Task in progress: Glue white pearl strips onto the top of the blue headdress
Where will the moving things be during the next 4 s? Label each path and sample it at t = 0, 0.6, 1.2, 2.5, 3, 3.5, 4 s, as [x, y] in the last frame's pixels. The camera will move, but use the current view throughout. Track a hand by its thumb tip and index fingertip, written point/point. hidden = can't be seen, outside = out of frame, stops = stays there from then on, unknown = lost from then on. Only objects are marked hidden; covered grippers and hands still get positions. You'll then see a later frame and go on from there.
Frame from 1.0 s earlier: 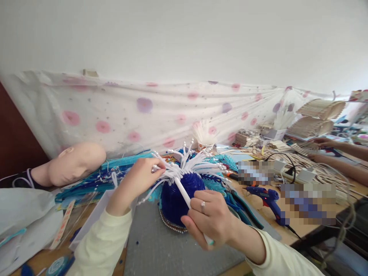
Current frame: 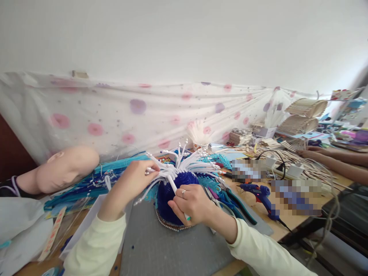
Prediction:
white pen with green band: [177, 193] [189, 181] [193, 176] [176, 191] [182, 193] [187, 181] [252, 179]
left hand: [158, 171]/[159, 173] [158, 171]/[160, 173] [158, 171]/[160, 173] [157, 172]/[159, 174] [156, 172]/[160, 174] [155, 173]/[160, 174] [151, 169]/[150, 168]
right hand: [170, 201]/[180, 213] [194, 179]/[193, 200] [198, 178]/[196, 198] [167, 210]/[179, 219] [179, 198]/[192, 212] [191, 174]/[202, 193] [279, 175]/[279, 204]

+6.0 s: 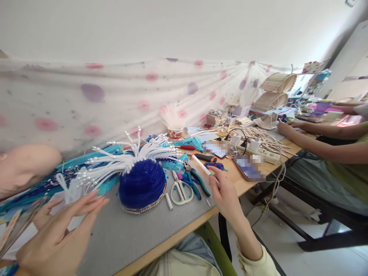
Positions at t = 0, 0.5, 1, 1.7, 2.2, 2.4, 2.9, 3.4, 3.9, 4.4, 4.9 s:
white pen with green band: [204, 169] [208, 174] [206, 175] [204, 177] [200, 179] [199, 181] [211, 175] [207, 173] [205, 179] [197, 174] [186, 185]
right hand: [213, 176]/[209, 168] [211, 181]/[211, 172] [214, 184]/[208, 177] [211, 186]/[206, 180] [208, 186]/[202, 182] [206, 188]/[199, 182] [215, 186]/[207, 183] [192, 183]/[196, 179] [192, 179]/[191, 188] [193, 177]/[189, 173] [188, 184]/[182, 186]

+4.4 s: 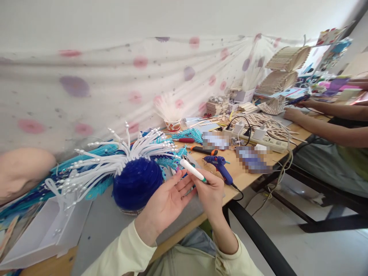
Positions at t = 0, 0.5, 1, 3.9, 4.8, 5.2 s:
white pen with green band: [194, 172] [183, 185] [176, 188] [169, 185] stops
bunch of white pearl-tipped strips: hidden hidden hidden outside [135, 240] [137, 225]
left hand: [179, 173]/[184, 172] [183, 177]/[187, 175] [178, 179]/[180, 180] outside [154, 215]/[154, 211] [132, 201]/[149, 198]
right hand: [191, 176]/[185, 172] [185, 184]/[178, 187] [182, 183]/[174, 180] [181, 182]/[183, 178] [146, 197]/[145, 202] [147, 196]/[146, 199]

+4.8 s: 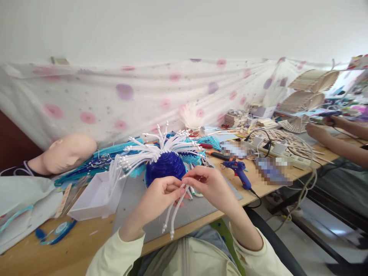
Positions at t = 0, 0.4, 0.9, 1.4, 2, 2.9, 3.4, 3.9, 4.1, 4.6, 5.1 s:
bunch of white pearl-tipped strips: [175, 207] [177, 197] [180, 202] [177, 195] [180, 176] [168, 188] [168, 188] [170, 188] [170, 188] [171, 189] [177, 183]
left hand: [192, 190]/[188, 191] [176, 177]/[182, 182] [170, 184]/[177, 178] [176, 173]/[180, 172] [138, 190]/[139, 196] [124, 198]/[156, 178] unknown
right hand: [183, 179]/[182, 183] [185, 177]/[183, 180] [189, 172]/[182, 173] [176, 172]/[173, 177] [182, 163]/[178, 172] [156, 189]/[154, 197] [159, 186]/[160, 196] [162, 185]/[163, 195] [159, 187]/[159, 194] [162, 185]/[168, 195] [164, 183]/[160, 184]

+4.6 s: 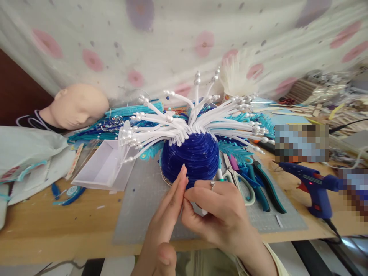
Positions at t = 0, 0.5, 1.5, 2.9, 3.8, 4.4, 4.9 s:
bunch of white pearl-tipped strips: [204, 211] [219, 208] [210, 212] [226, 208] [217, 205] [228, 201] [208, 210]
left hand: [158, 257]/[184, 177] [122, 224]/[180, 177] [145, 229]/[184, 176] [127, 187]/[174, 173] [157, 254]/[175, 180] [134, 197]/[170, 176] unknown
right hand: [188, 196]/[197, 222] [192, 195]/[186, 198] [187, 193]/[183, 199] [200, 193]/[197, 201] [197, 187]/[191, 195] [209, 187]/[220, 215] [196, 192]/[195, 205]

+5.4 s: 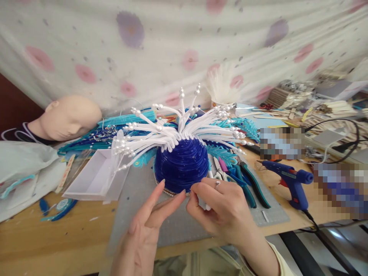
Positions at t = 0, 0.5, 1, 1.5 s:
bunch of white pearl-tipped strips: [207, 207] [218, 195] [213, 196] [224, 190]
left hand: [130, 208]/[163, 184] [133, 197]/[158, 180] [147, 211]/[164, 182] [158, 220]/[164, 185]
right hand: [196, 190]/[197, 210] [197, 186]/[186, 186] [191, 192]/[184, 201] [203, 184]/[201, 196]

